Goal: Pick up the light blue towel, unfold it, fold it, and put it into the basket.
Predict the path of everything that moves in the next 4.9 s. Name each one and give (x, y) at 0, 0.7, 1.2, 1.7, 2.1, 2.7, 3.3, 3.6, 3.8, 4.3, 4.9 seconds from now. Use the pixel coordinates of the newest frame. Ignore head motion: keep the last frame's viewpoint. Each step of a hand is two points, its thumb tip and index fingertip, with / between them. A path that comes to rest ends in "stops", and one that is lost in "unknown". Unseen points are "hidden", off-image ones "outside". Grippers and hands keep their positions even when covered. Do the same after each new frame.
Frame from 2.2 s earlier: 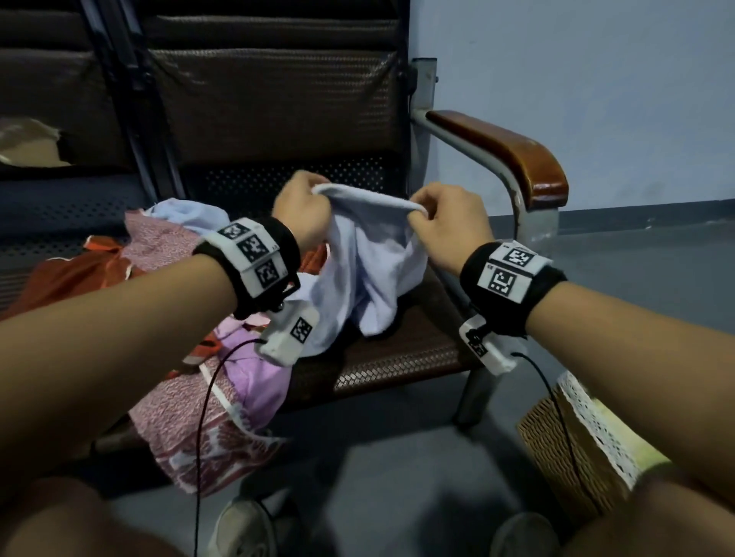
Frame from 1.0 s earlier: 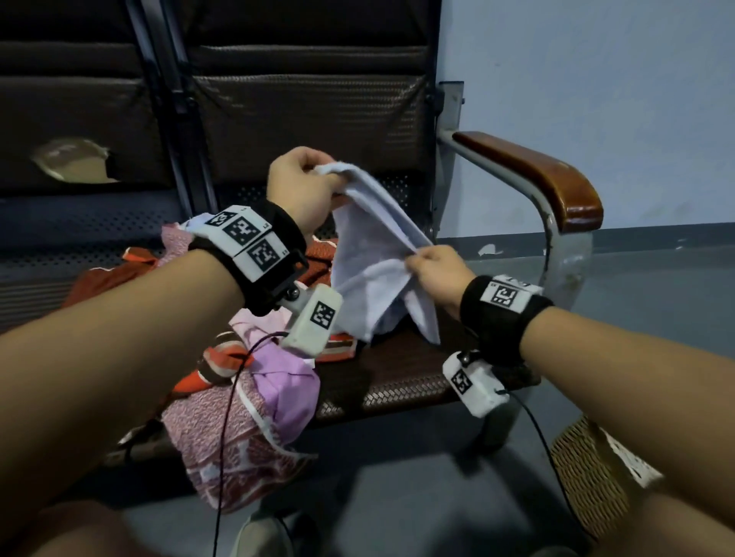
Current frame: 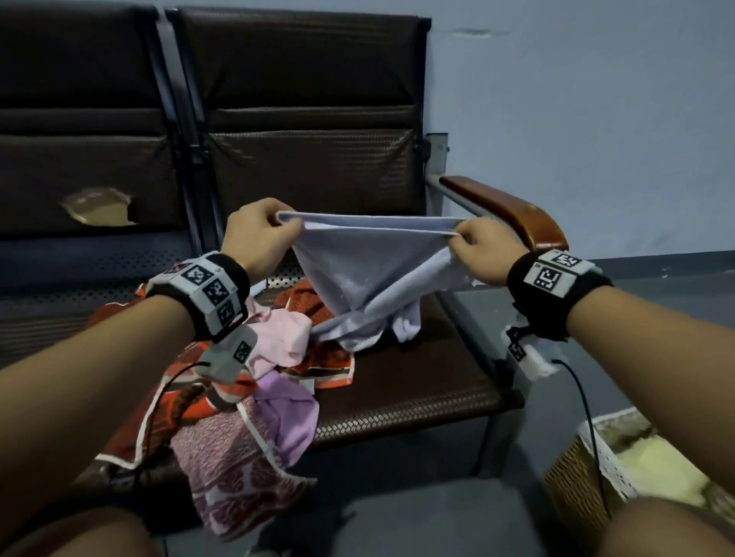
light blue towel: (373, 270) (363, 226) (386, 238) (401, 257) (397, 272) (396, 270) (396, 335) (391, 334) (392, 336) (388, 331) (383, 334)
left hand: (294, 220)/(297, 224) (257, 104)/(238, 144) (363, 109)/(374, 146) (369, 195)/(375, 173) (372, 169)/(366, 174) (352, 259)/(348, 249) (358, 312)/(360, 313) (356, 300)/(354, 306) (367, 314)/(362, 310) (354, 337)/(349, 344) (370, 342)/(369, 324)
right hand: (455, 239)/(457, 258) (440, 148)/(480, 172) (413, 140)/(406, 158) (404, 183)/(388, 178) (412, 211)/(433, 213) (433, 245)/(431, 254) (424, 303)/(425, 309) (416, 294)/(417, 298) (403, 318)/(405, 314) (426, 324)/(431, 334) (392, 338)/(390, 320)

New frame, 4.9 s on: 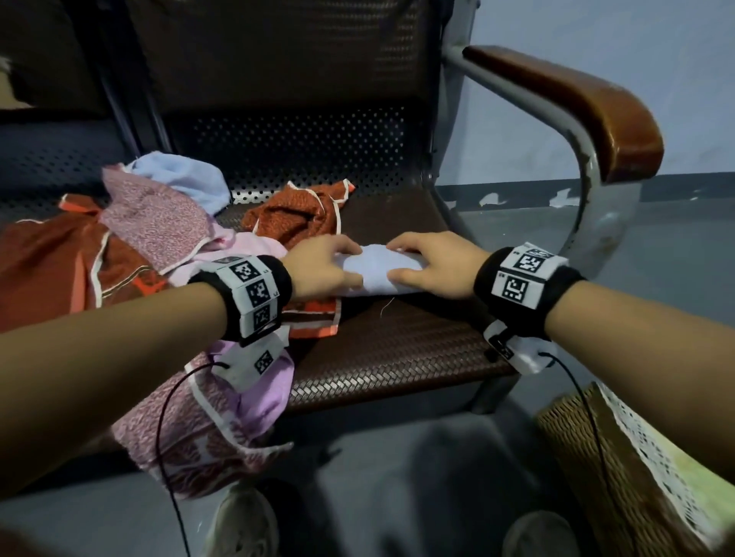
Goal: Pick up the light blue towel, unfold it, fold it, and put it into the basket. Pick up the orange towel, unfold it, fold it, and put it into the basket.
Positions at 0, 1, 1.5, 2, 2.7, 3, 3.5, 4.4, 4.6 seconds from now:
light blue towel: (379, 270) outside outside outside outside hidden hidden hidden hidden
orange towel with white trim: (301, 221) (301, 221) (301, 221) (301, 221) (301, 221) (301, 221) (308, 224) (365, 264) (361, 275)
left hand: (362, 279)/(360, 254) outside unknown
right hand: (390, 274)/(388, 249) outside outside/(731, 492) outside (475, 269)/(467, 275) (314, 277)/(318, 279) (317, 272)/(326, 280) (428, 196)/(438, 209) (391, 194)/(397, 189)

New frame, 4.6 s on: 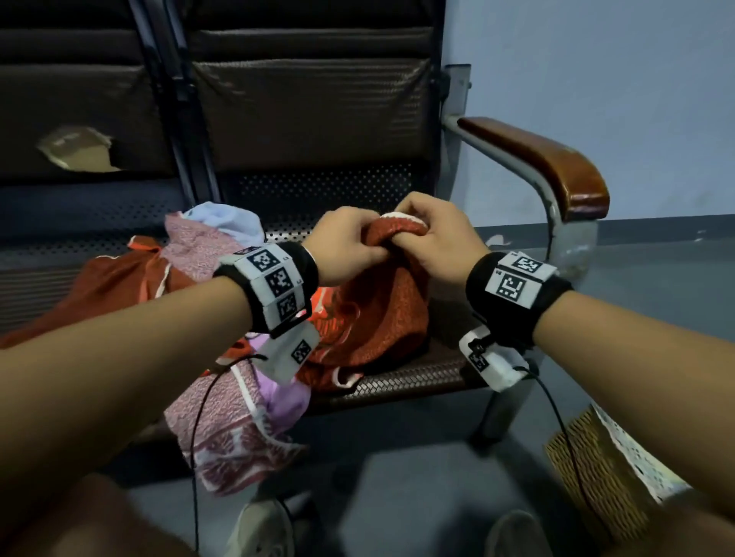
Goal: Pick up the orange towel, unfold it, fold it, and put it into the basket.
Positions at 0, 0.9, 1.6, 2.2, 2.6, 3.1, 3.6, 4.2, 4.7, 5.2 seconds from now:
orange towel with white trim: (373, 304) (361, 276) (367, 272) (374, 270) (375, 281) (371, 277) (368, 266) (370, 254) (378, 212) (368, 223)
left hand: (388, 254)/(387, 238) (323, 182)/(337, 199) (331, 181)/(344, 180) (385, 178)/(379, 187) (346, 181)/(346, 182) (336, 178)/(323, 188) (279, 195)/(284, 185) (260, 201)/(282, 181) (219, 111)/(233, 147) (227, 103)/(242, 125)
right hand: (392, 231)/(397, 227) (406, 262)/(413, 276) (392, 243)/(391, 221) (388, 217)/(396, 240) (401, 205)/(399, 229) (400, 263)/(410, 261) (433, 268)/(428, 271) (441, 254)/(456, 269) (483, 137)/(470, 147) (476, 114)/(467, 133)

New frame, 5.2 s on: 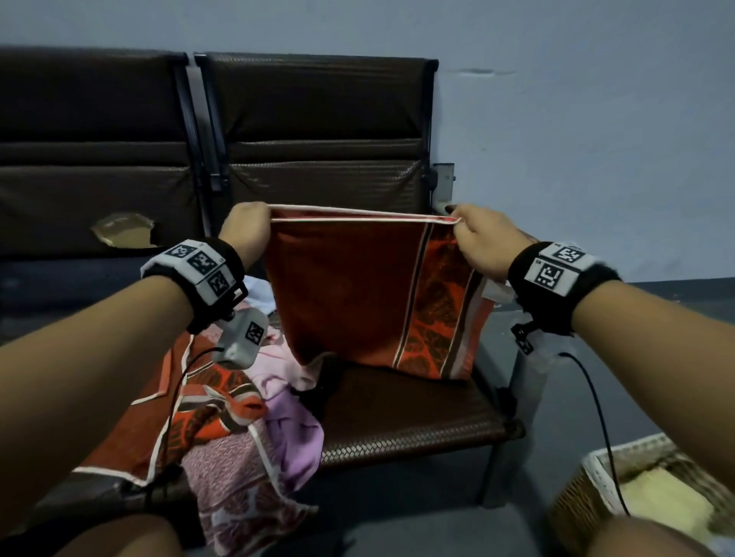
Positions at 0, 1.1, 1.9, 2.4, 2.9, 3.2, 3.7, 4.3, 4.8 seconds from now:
orange towel with white trim: (370, 293) (394, 294) (389, 245) (388, 371) (378, 354) (370, 359) (376, 359) (372, 355) (378, 351)
left hand: (266, 212)/(276, 227) (396, 225)/(411, 238) (359, 184)/(358, 177) (340, 379)/(354, 370) (340, 330)/(343, 333) (352, 343)/(335, 323) (342, 360)/(337, 365) (354, 351)/(346, 326) (376, 351)/(371, 335)
right hand: (455, 222)/(449, 233) (416, 243)/(404, 244) (431, 193)/(431, 198) (420, 364)/(417, 365) (395, 322)/(400, 301) (392, 380)/(385, 347) (407, 342)/(411, 347) (390, 360)/(400, 349) (390, 376)/(388, 344)

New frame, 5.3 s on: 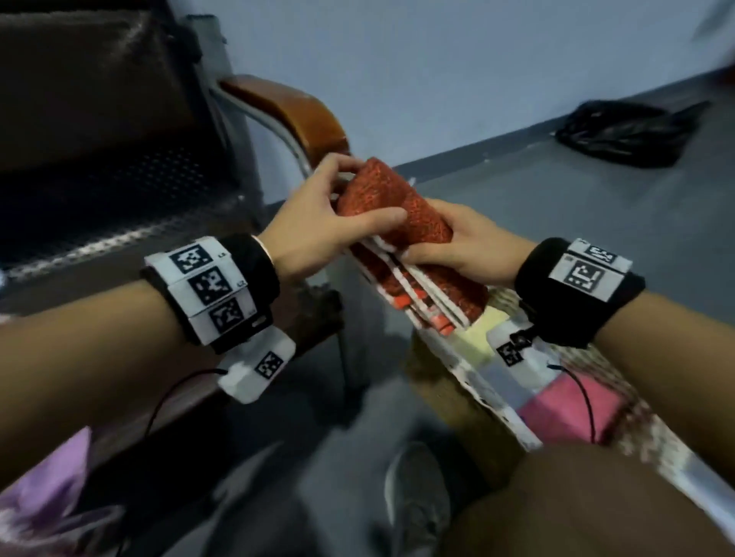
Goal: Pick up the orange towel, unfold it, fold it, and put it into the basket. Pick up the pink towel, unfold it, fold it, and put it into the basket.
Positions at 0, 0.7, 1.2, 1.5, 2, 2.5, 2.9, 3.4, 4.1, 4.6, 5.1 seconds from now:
orange towel with white trim: (408, 241) (486, 325) (476, 329) (460, 332) stops
light pink striped towel: outside outside outside outside outside outside outside (127, 189) (111, 265) (121, 289) (125, 295)
purple towel: (48, 485) (48, 485) (48, 485) (48, 485) (48, 485) (48, 485) (25, 370) outside stops
left hand: (397, 211)/(368, 172) (484, 310)/(473, 314) (483, 304)/(470, 307) (425, 258)/(432, 255) (56, 321)/(70, 310) outside outside (94, 260)/(90, 215) (32, 148)/(34, 217) (45, 228)/(50, 253) outside/(44, 254)
right hand: (395, 253)/(386, 218) (482, 315)/(485, 325) (482, 308)/(489, 317) (424, 266)/(424, 274) (79, 333)/(94, 339) outside/(18, 405) (88, 300)/(99, 282) (117, 159)/(119, 175) (104, 251)/(115, 238) (72, 231)/(98, 223) (110, 229)/(122, 231)

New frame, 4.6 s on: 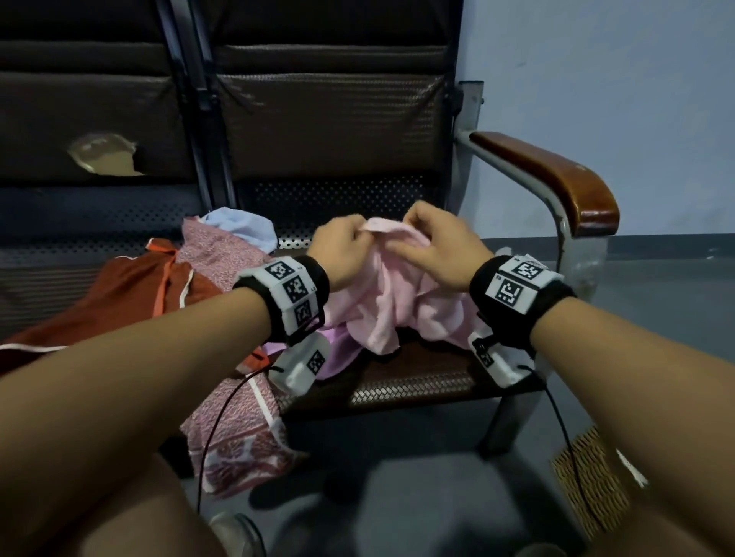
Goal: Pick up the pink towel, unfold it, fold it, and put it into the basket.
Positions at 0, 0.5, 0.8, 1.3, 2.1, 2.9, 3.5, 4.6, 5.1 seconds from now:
light pink striped towel: (390, 287) (384, 291) (383, 303) (388, 269) (391, 271) (391, 259) (388, 232) (376, 184) (408, 215)
left hand: (369, 230)/(366, 247) (326, 243)/(353, 245) (311, 216)/(319, 228) (352, 183)/(363, 173) (363, 199)/(357, 193) (280, 185)/(302, 185) (277, 128)/(286, 165) (293, 44)/(303, 100) (399, 143)/(407, 130)
right hand: (392, 238)/(408, 238) (407, 243)/(412, 246) (415, 289)/(421, 296) (398, 265)/(396, 260) (410, 224)/(399, 243) (439, 248)/(439, 253) (469, 210)/(458, 217) (460, 97)/(456, 131) (440, 170)/(413, 161)

